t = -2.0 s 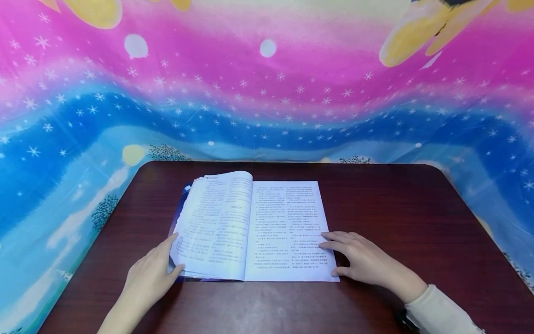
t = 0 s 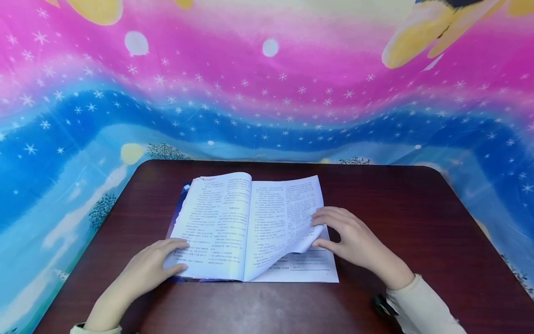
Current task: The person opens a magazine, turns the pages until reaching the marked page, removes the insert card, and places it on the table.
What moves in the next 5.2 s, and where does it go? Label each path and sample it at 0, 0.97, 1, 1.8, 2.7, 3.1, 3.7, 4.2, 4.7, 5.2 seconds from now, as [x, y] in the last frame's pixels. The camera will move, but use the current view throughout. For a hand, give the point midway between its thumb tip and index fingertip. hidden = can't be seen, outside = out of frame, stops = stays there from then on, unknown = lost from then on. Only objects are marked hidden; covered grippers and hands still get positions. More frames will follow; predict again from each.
left hand: [189, 257] [266, 243] [269, 242] [254, 227] [191, 236] [181, 245] [178, 255] [188, 258] stops
right hand: [316, 237] [286, 225] [286, 225] [284, 221] [318, 252] [327, 259] unknown

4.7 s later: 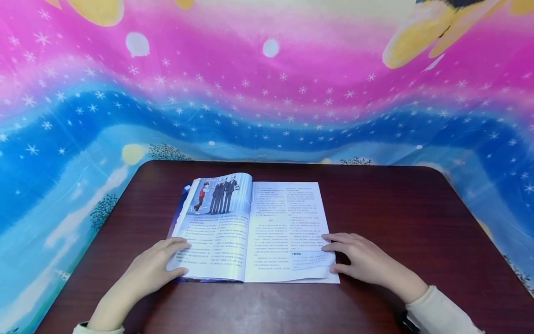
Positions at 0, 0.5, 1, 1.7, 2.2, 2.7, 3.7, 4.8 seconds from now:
left hand: [190, 259] [190, 260] [191, 259] [258, 242] [272, 235] [240, 231] [186, 246] [188, 261]
right hand: [330, 261] [324, 251] [312, 235] [285, 227] [279, 224] [293, 226] [320, 257] [328, 266]

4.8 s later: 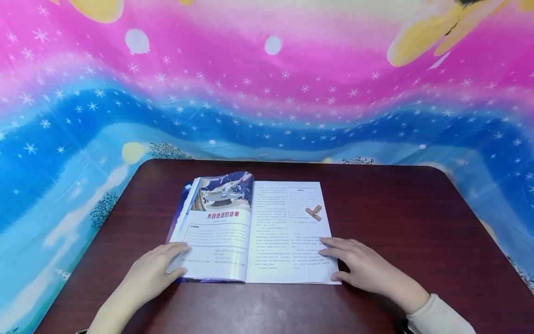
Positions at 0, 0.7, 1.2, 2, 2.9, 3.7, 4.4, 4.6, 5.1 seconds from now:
left hand: [189, 261] [189, 263] [193, 261] [274, 243] [264, 227] [205, 231] [183, 251] [180, 260] [179, 263]
right hand: [329, 267] [326, 253] [312, 234] [289, 227] [296, 217] [319, 242] [332, 264] stops

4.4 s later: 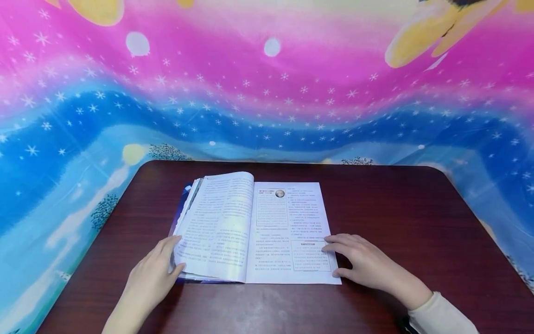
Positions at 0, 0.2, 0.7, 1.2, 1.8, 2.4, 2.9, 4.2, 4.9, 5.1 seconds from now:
left hand: [183, 252] [180, 261] [179, 264] [183, 263] [226, 252] [282, 248] [277, 238] [189, 243] [175, 255] [175, 261]
right hand: [332, 264] [332, 265] [331, 265] [327, 253] [315, 236] [297, 229] [293, 225] [320, 248] [330, 264] [330, 265]

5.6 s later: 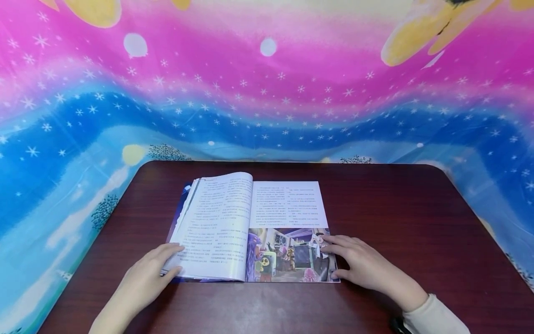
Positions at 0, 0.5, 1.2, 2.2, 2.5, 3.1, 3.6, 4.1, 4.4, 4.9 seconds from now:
left hand: [184, 260] [192, 264] [216, 253] [280, 239] [260, 231] [200, 231] [181, 241] [189, 253] [194, 261] unknown
right hand: [330, 265] [327, 259] [311, 237] [289, 230] [296, 225] [318, 249] [327, 265] stops

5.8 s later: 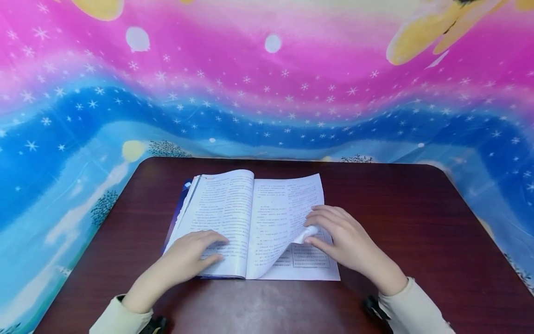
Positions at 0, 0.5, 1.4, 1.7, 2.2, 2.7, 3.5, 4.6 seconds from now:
left hand: [227, 251] [273, 245] [253, 221] [223, 218] [188, 228] [170, 243] [172, 255] [234, 247]
right hand: [307, 235] [290, 227] [296, 222] [305, 234] [321, 249] [329, 257] [333, 263] [313, 236]

